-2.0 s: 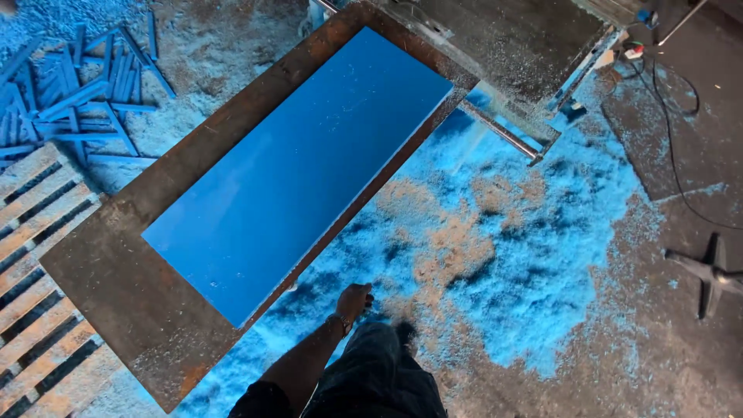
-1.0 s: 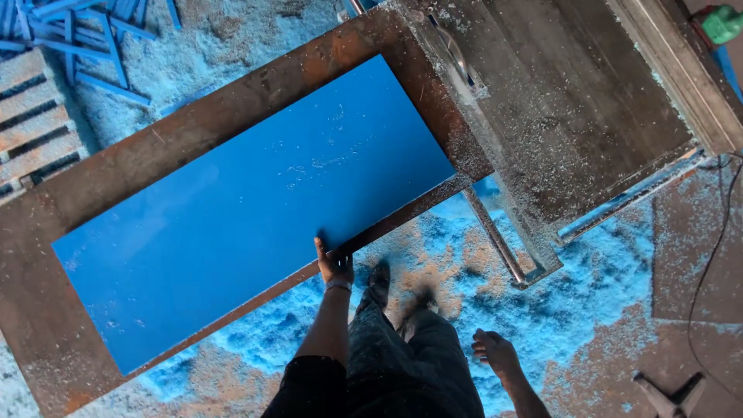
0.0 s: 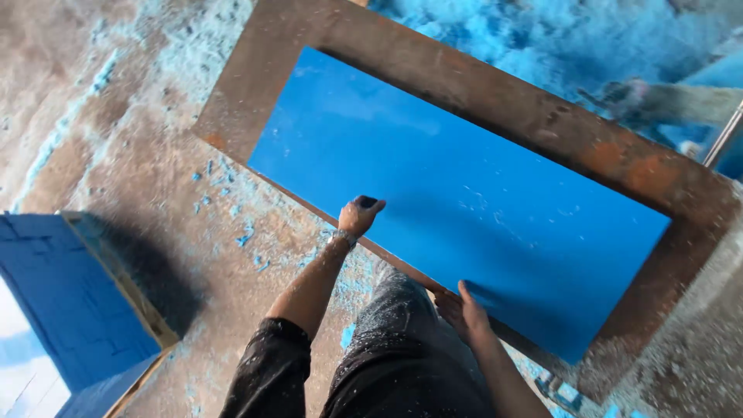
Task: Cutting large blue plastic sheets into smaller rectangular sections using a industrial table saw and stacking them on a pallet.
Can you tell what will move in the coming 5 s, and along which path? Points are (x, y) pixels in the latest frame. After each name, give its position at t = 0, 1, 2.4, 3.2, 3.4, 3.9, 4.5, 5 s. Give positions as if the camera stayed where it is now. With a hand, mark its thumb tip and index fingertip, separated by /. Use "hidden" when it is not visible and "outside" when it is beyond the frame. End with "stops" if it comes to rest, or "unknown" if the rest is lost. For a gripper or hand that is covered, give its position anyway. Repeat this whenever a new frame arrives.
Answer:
blue plastic sheet: (450, 200) (415, 206) (664, 253) (705, 282) (703, 276) (616, 246) (620, 260) (656, 271)
rusty metal sliding saw table: (453, 174) (372, 157) (437, 161) stops
left hand: (382, 202)/(373, 204) (304, 90)/(284, 93) (707, 377)/outside (724, 416)/outside outside (600, 273)/(590, 272) (439, 149)/(408, 143) (482, 153)/(448, 148)
right hand: (459, 285)/(442, 293) (426, 288)/(425, 299) outside outside outside outside (677, 378)/(638, 383) (715, 392)/(686, 395)

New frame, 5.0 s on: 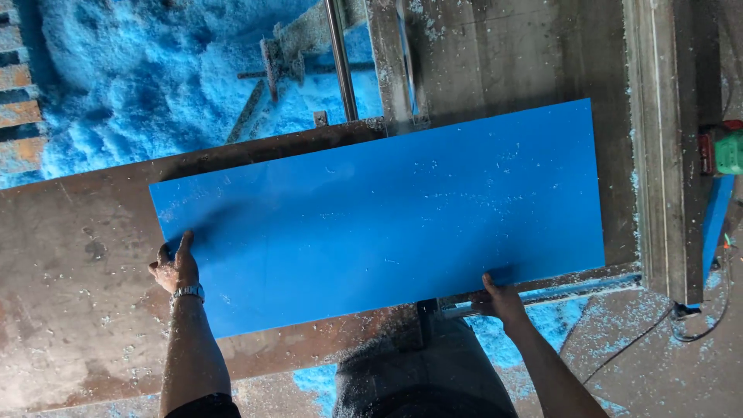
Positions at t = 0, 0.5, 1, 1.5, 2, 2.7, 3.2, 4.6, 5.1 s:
blue plastic sheet: (392, 218) (396, 212) (406, 202) (408, 200) (425, 192) (443, 197) (414, 200) (437, 197) (437, 196)
left hand: (191, 235)/(168, 247) (200, 225)/(199, 225) (211, 207)/(206, 216) (218, 214)/(202, 222) (232, 226)/(198, 218) (352, 287)/(316, 240) (355, 295)/(329, 246) stops
right hand: (484, 275)/(481, 282) (502, 266)/(503, 274) (513, 258)/(507, 268) (518, 258)/(509, 264) (523, 251)/(515, 263) (519, 267)/(547, 248) (519, 266)/(539, 219) stops

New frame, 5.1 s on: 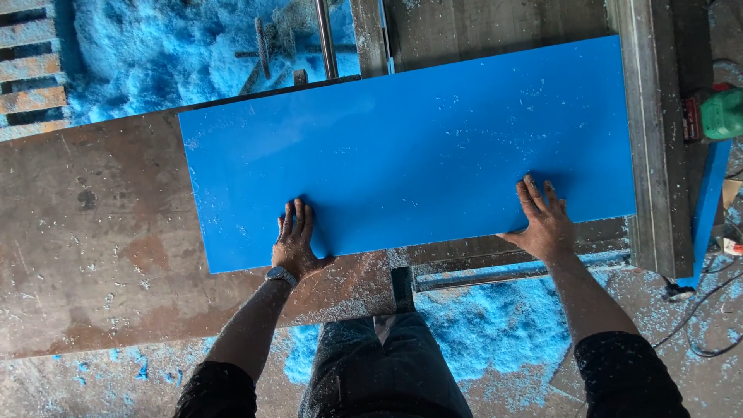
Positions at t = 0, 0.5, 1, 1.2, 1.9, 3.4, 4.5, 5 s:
rusty metal sliding saw table: (153, 226) (153, 226) (154, 225) (155, 224) (156, 223) (164, 216) (219, 210) (208, 210)

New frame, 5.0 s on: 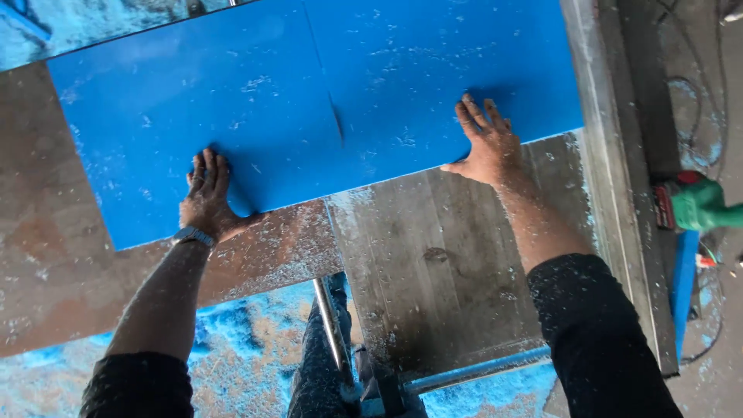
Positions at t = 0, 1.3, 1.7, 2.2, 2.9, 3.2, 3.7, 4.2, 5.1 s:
blue plastic sheet: (325, 95) (194, 131) (183, 130) (183, 123) (183, 117) (187, 115) (80, 87) (7, 151) (288, 403)
blue plastic rectangular section: hidden (450, 49) outside stops
rusty metal sliding saw table: (122, 192) (94, 186) (78, 207) stops
left hand: (263, 216)/(215, 156) (244, 224)/(196, 161) (240, 220)/(192, 159) (244, 213)/(198, 153) (182, 157)/(179, 128) (99, 23)/(95, 27) outside outside (198, 261)/(222, 262)
right hand: (446, 170)/(457, 105) (443, 149)/(461, 88) (489, 192)/(507, 174) unknown

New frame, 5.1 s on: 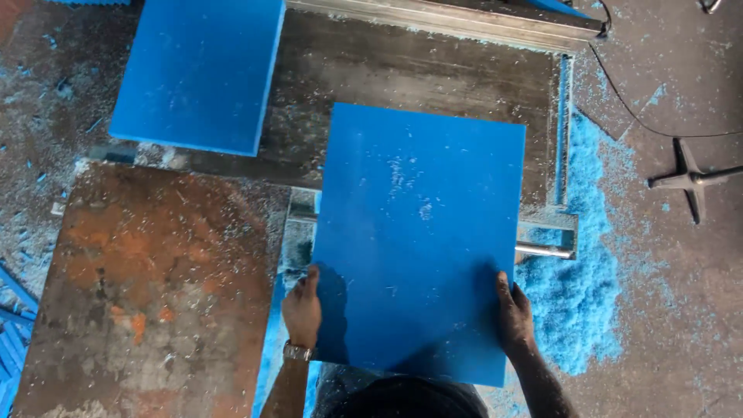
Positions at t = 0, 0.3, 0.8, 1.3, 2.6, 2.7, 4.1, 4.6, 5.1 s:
blue plastic sheet: (416, 238) (518, 232) (523, 180) (512, 135) (480, 113) stops
blue plastic rectangular section: (200, 64) (200, 64) (200, 64) (200, 64) (200, 64) (209, 65) outside outside outside
left hand: (308, 290)/(314, 268) (422, 256)/(422, 244) (454, 234)/(452, 234) (443, 220)/(424, 223) (140, 135)/(139, 151) (136, 131)/(140, 146) (111, 338)/(61, 382) outside (164, 388)/(143, 394)
right hand: (501, 278)/(491, 277) (596, 260)/(579, 273) (582, 204)/(570, 225) (565, 216)/(547, 221) unknown

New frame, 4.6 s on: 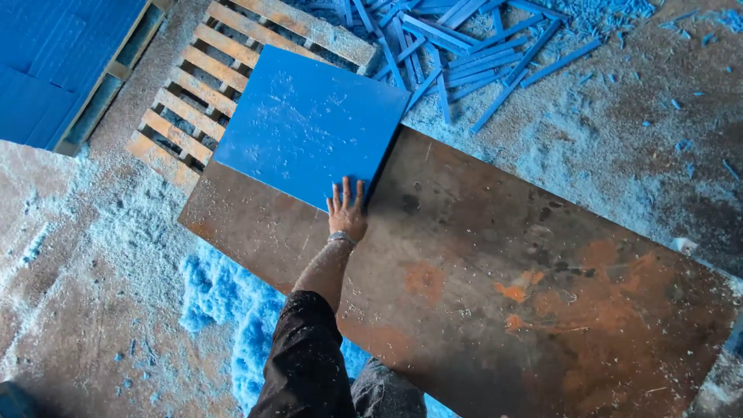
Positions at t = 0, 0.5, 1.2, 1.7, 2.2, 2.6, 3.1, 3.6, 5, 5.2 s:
blue plastic rectangular section: (313, 128) (296, 141) hidden hidden hidden hidden hidden hidden hidden hidden
left hand: (364, 211)/(359, 180) (447, 330)/(449, 308) outside outside outside outside outside outside outside outside

